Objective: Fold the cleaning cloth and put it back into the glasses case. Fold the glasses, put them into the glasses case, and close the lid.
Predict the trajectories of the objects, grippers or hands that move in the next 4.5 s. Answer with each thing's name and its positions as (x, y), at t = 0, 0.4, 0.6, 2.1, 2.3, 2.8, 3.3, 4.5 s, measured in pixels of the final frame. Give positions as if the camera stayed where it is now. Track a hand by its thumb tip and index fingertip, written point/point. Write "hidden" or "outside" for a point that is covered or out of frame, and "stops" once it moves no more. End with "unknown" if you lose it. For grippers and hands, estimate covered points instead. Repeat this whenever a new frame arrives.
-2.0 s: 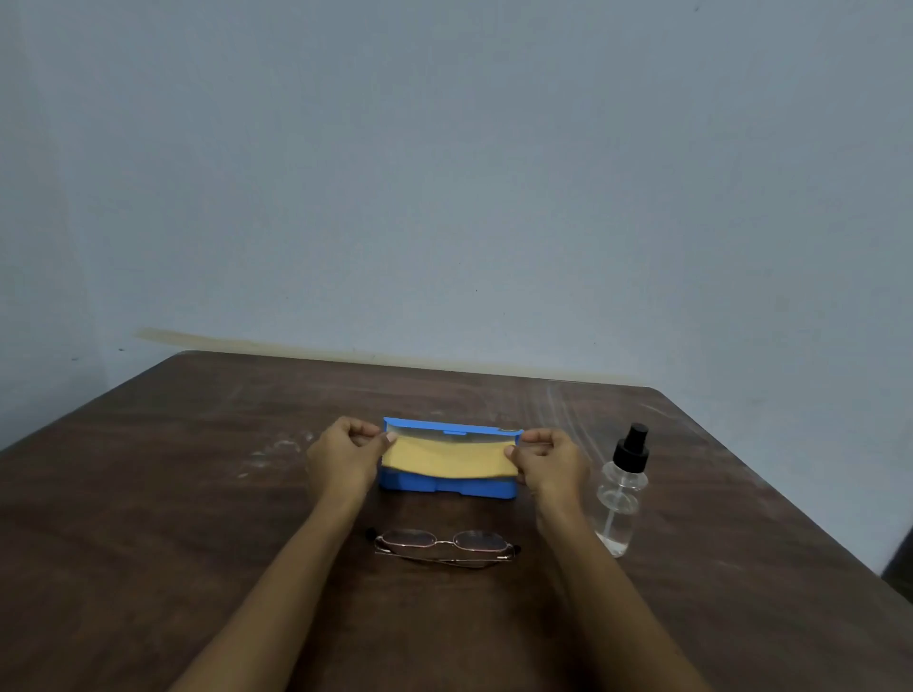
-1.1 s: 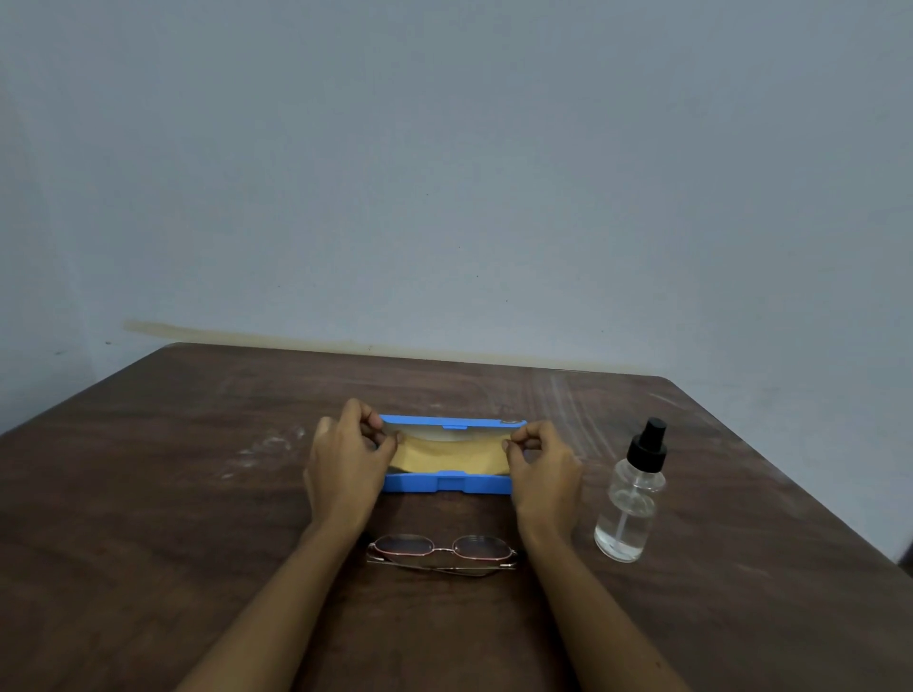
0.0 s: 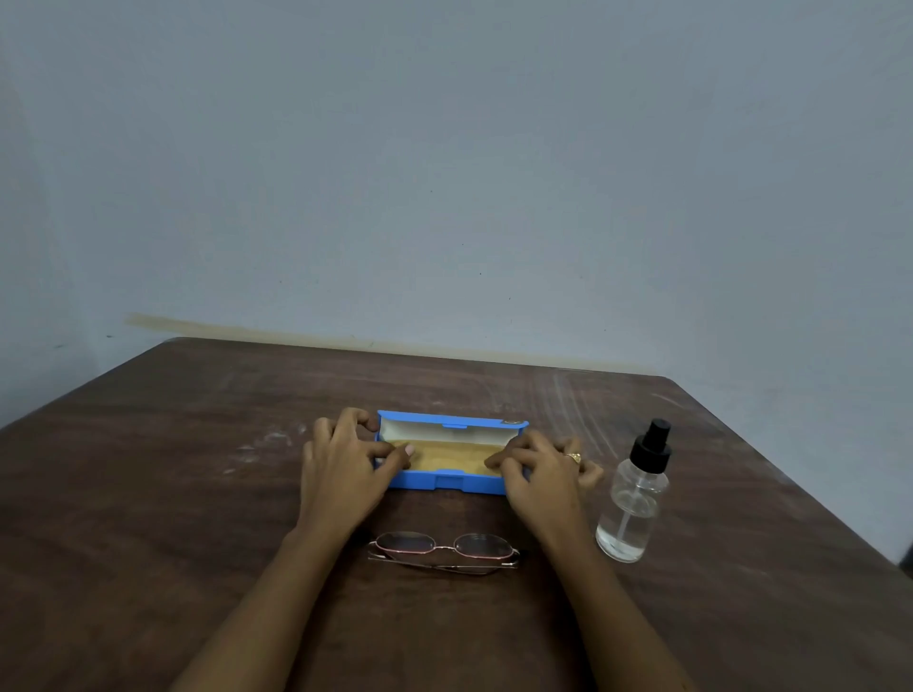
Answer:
thin metal-framed glasses: (445, 549) (445, 549) (445, 549) (445, 549) (445, 549) (444, 544) (473, 522) (472, 547)
left hand: (411, 441)/(398, 443) (414, 451)/(397, 456) (414, 451)/(401, 449) (370, 514)/(354, 536) (376, 552)/(363, 549) (373, 548)/(371, 546) (399, 534)/(383, 526) (557, 461)/(545, 451)
right hand: (508, 452)/(485, 465) (508, 465)/(483, 474) (503, 463)/(482, 468) (550, 530)/(537, 516) (547, 549)/(536, 551) (517, 552)/(515, 549) (543, 522)/(547, 529) (543, 495)/(540, 488)

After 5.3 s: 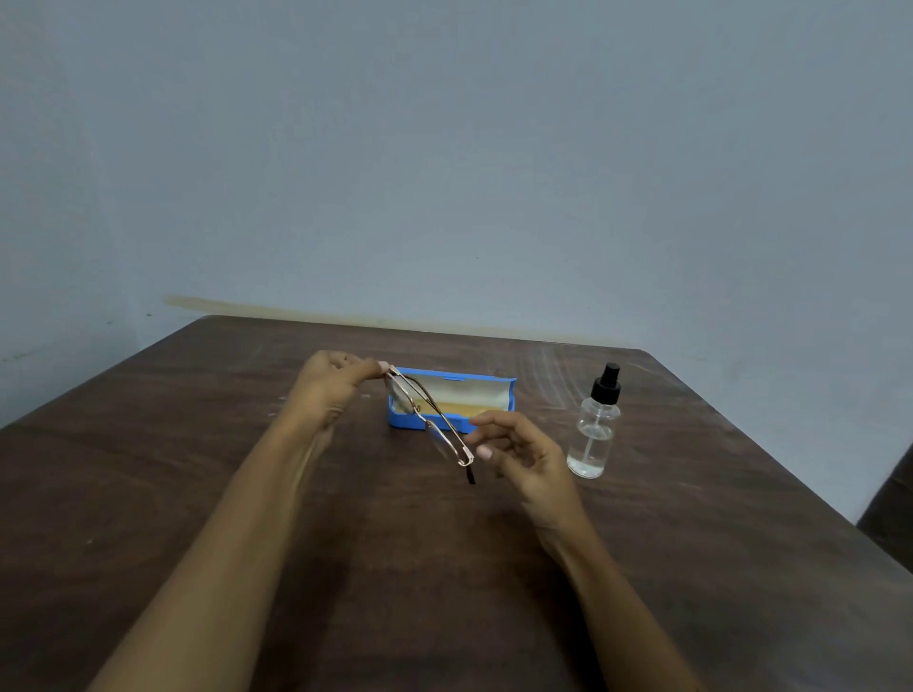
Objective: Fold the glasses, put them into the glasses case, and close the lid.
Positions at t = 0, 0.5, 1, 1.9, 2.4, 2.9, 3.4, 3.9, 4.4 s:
thin metal-framed glasses: (429, 421) (425, 427) (439, 423) (450, 397) (452, 396) (450, 391) (449, 392) (450, 397) (447, 403)
left hand: (387, 363)/(374, 370) (378, 387)/(380, 394) (389, 399)/(376, 410) (396, 385)/(403, 381) (399, 384)/(402, 381) (398, 380)/(401, 375) (400, 378)/(404, 375) (402, 384)/(402, 380) (398, 387)/(399, 383)
right hand: (478, 451)/(471, 425) (465, 459)/(463, 440) (496, 433)/(490, 422) (502, 401)/(501, 393) (502, 397)/(501, 392) (497, 391)/(500, 387) (494, 393)/(498, 392) (497, 399)/(496, 396) (492, 409)/(490, 404)

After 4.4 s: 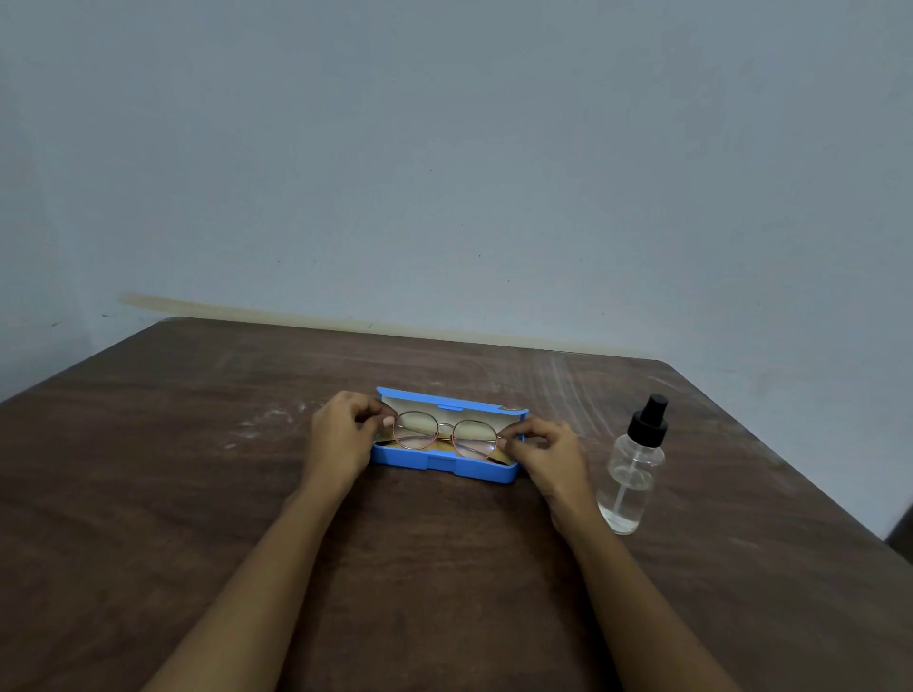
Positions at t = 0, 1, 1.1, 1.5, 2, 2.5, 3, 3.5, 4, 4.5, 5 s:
blue glasses case: (447, 439) (446, 438) (446, 438) (448, 442) (446, 443) (444, 444) (442, 443) (450, 447) (455, 472) (463, 478) (458, 481)
left hand: (386, 412)/(387, 406) (360, 397)/(352, 375) (363, 382)/(357, 359) (374, 388)/(390, 394) (402, 424)/(386, 403) (401, 428)/(395, 396) (401, 430)/(395, 399) (401, 436)/(385, 404) (406, 460)/(388, 423) (410, 464)/(386, 422) (426, 448)/(405, 386)
right hand: (500, 439)/(497, 433) (532, 412)/(524, 405) (533, 396)/(528, 382) (520, 404)/(505, 412) (495, 437)/(492, 414) (498, 444)/(476, 418) (501, 443)/(478, 415) (503, 450)/(518, 413) (515, 475)/(535, 434) (520, 479)/(537, 437) (508, 471)/(504, 434)

